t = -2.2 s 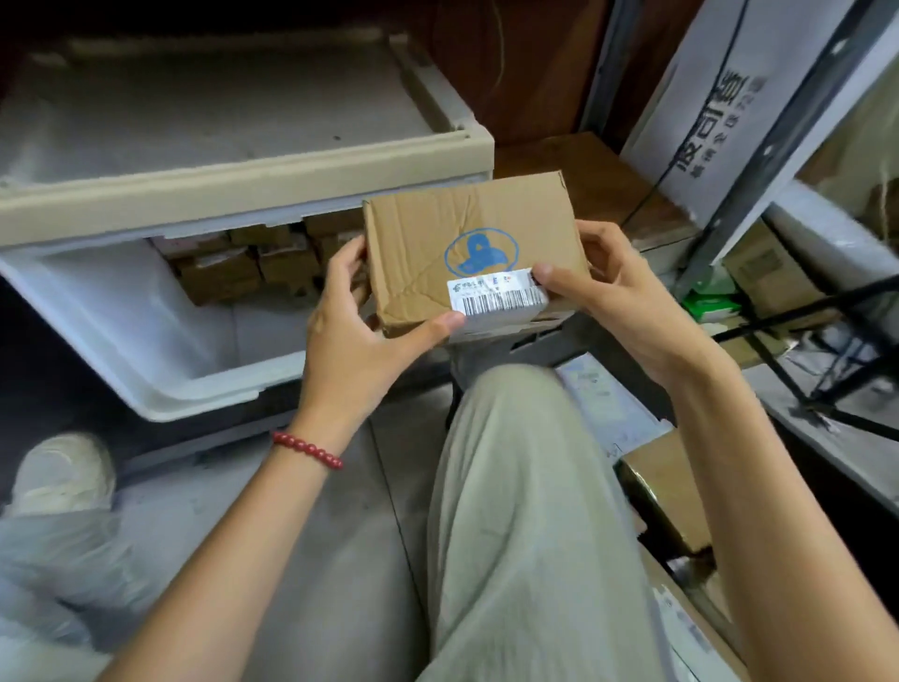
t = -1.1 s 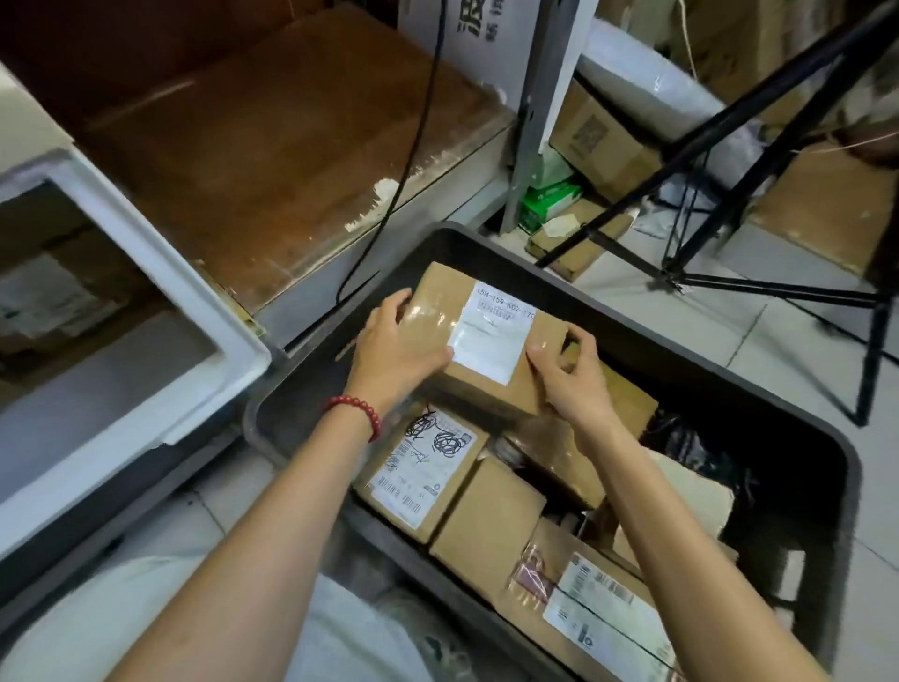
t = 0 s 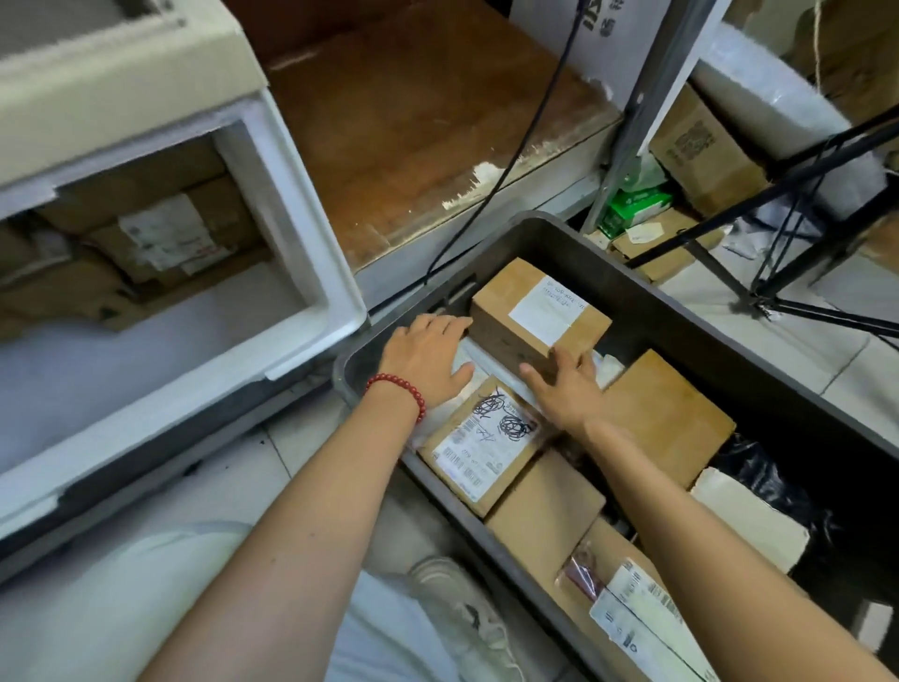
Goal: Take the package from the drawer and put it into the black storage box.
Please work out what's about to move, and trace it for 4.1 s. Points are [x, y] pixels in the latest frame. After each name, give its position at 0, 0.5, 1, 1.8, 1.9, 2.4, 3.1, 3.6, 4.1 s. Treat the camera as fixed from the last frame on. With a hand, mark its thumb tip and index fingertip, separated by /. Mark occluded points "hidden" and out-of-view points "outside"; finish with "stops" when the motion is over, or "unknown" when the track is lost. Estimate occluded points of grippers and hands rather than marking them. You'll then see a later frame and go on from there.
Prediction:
narrow taped cardboard box with white label: [44, 286] [44, 286] [44, 286] [44, 286] [44, 286] [44, 286] [46, 281] [41, 287] [91, 342]
left hand: [474, 357]/[469, 310] [323, 413]/[295, 344] outside [20, 423]/outside [38, 401]/outside [33, 351]/outside [46, 334]/[5, 264] [40, 321]/outside [24, 307]/outside
right hand: [522, 362]/[554, 342] [356, 389]/[393, 315] [5, 503]/[78, 384] [85, 381]/[102, 302] [94, 367]/[103, 296] [86, 311]/[85, 239] [63, 266]/[88, 246] [44, 282]/[71, 248] [107, 345]/[156, 301]

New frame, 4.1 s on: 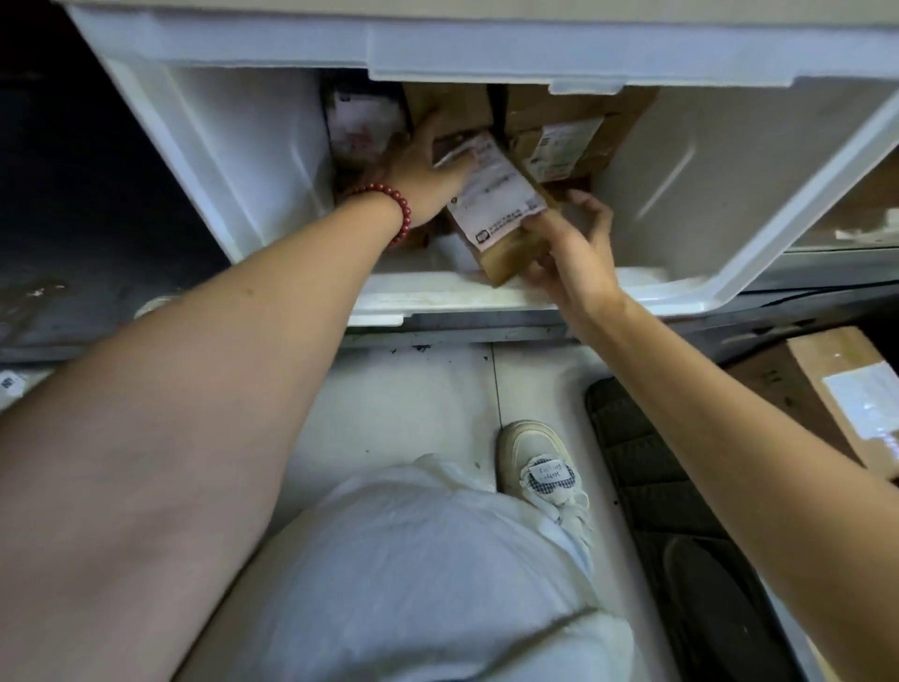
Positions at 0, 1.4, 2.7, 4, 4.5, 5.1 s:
narrow taped cardboard box with white label: [492, 204] [628, 310] [872, 433] outside outside [890, 500]
left hand: [474, 149]/[441, 107] [620, 277]/[586, 182] outside outside outside outside
right hand: [524, 215]/[561, 195] [713, 401]/[660, 377] outside outside outside [850, 517]/outside

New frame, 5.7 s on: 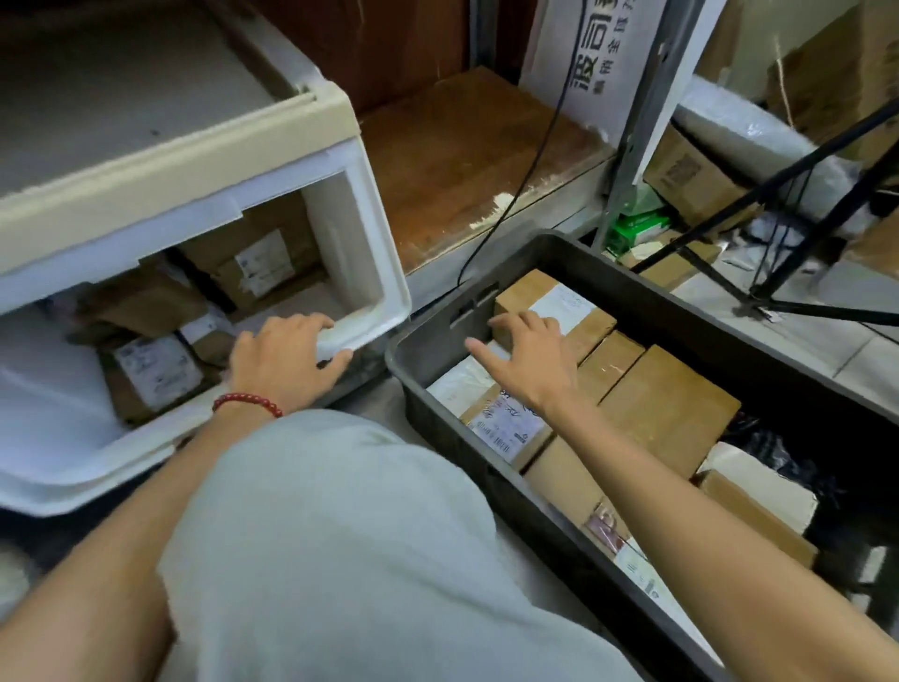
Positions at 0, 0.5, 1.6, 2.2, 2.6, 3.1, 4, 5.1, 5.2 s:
small cardboard box with wraparound barcode label: [145, 300] [145, 300] [97, 325] [218, 390] [209, 380] [167, 387] [237, 376] [542, 318] [554, 319]
left hand: [350, 350]/[333, 328] [197, 384]/[170, 366] [149, 323]/[37, 317] [181, 423]/[101, 378] [133, 403]/[100, 339] [132, 409]/[131, 389] [168, 369]/[157, 339] [516, 306]/[484, 259] [490, 318]/[464, 283]
right hand: [470, 334]/[489, 319] [267, 349]/[290, 316] [153, 343]/[151, 314] [291, 360]/[302, 347] [299, 363]/[302, 353] [240, 418]/[225, 364] [291, 393]/[315, 336] [564, 337]/[583, 347] [580, 329]/[609, 338]

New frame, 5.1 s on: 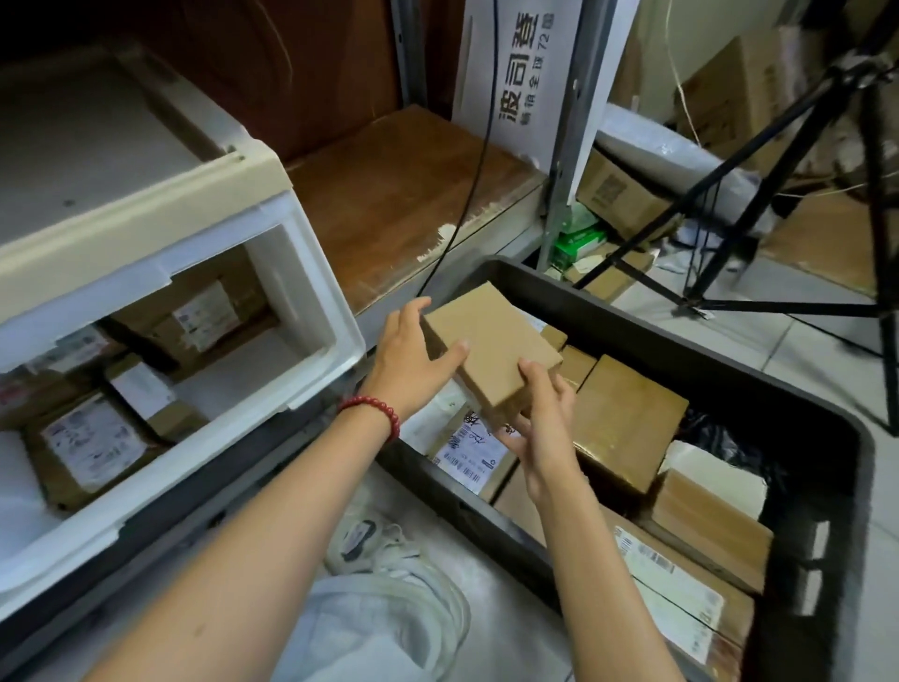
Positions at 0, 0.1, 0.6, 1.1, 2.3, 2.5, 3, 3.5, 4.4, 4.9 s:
small cardboard box with wraparound barcode label: [492, 347] [504, 345] [483, 353] [469, 343] [419, 387] [410, 401] [396, 431] stops
left hand: [465, 339]/[430, 296] [442, 353]/[413, 319] [467, 408]/[441, 395] [479, 424]/[464, 409] [423, 420]/[390, 364] [418, 418]/[390, 371] [343, 438]/[316, 397] [128, 476]/[93, 435] [84, 453]/[50, 434] [99, 458]/[74, 447]
right hand: [515, 364]/[535, 369] [530, 354]/[559, 357] [510, 347]/[536, 341] [490, 344]/[514, 334] [444, 360]/[444, 358] [429, 403]/[425, 393] [369, 409]/[376, 367] [204, 429]/[223, 364] [144, 447]/[183, 410] [133, 424]/[187, 403]

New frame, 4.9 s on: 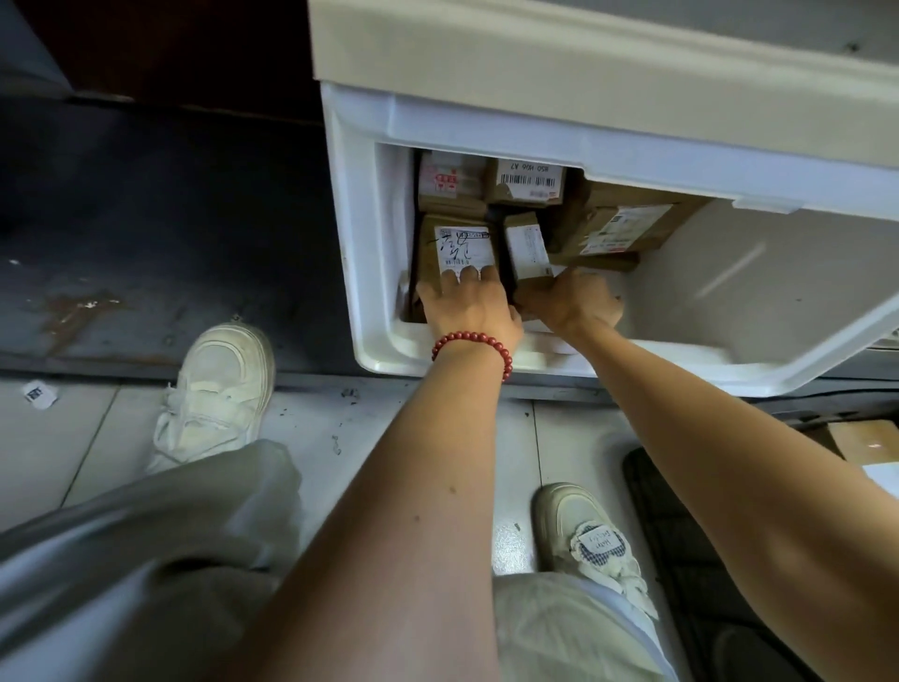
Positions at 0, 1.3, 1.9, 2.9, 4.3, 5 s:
slim cardboard box with green logo: [528, 257] [721, 396] [725, 395] [768, 446] [863, 511] [811, 516]
left hand: [504, 298]/[481, 269] [729, 464]/[772, 320] [703, 436]/[800, 316] [815, 499]/[808, 393] [875, 503]/outside [845, 545]/[834, 500]
right hand: [517, 282]/[553, 295] [848, 499]/[811, 446] [863, 488]/[804, 478] outside/[873, 472] outside [875, 579]/[875, 575]

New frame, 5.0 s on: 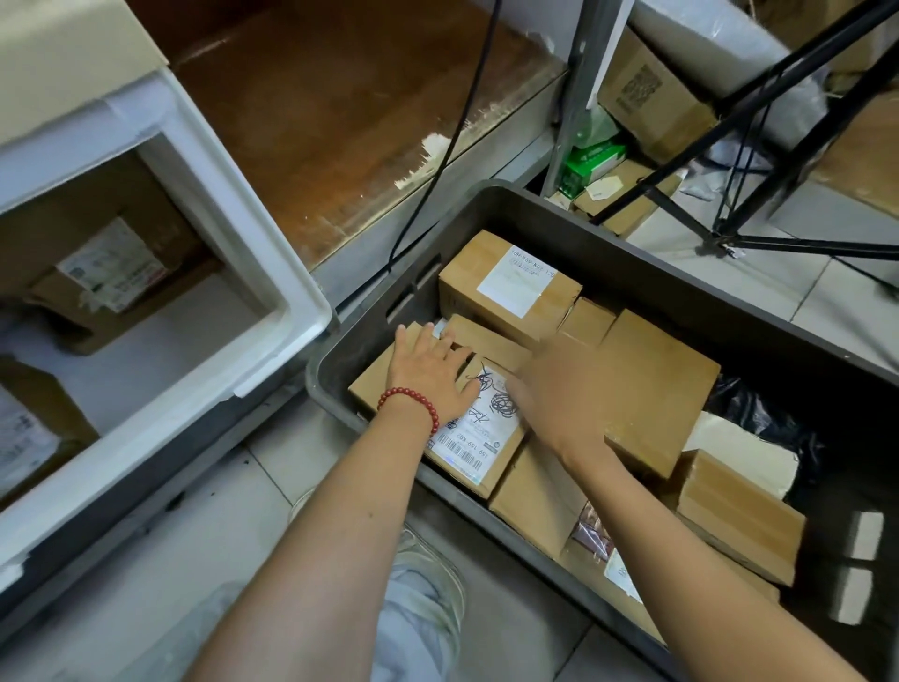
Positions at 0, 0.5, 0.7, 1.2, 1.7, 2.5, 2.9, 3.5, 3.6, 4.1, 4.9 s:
slim cardboard box with green logo: [486, 346] [485, 361] stops
flat tape-wrapped parcel with handwritten label: [31, 433] [31, 433] [31, 433] [31, 433] [31, 433] [31, 408] [32, 381] [17, 470] [27, 489] [187, 490] [241, 445]
left hand: [479, 373]/[469, 335] [356, 391]/[328, 342] [209, 412]/[160, 345] outside outside [41, 460]/[20, 446] outside outside outside outside [143, 564]/[110, 467]
right hand: [511, 378]/[522, 366] [402, 391]/[426, 324] [305, 406]/[335, 320] outside/[44, 405] outside [25, 465]/[81, 421] outside/[58, 359] outside outside [209, 470]/[267, 414] [199, 543]/[230, 418]

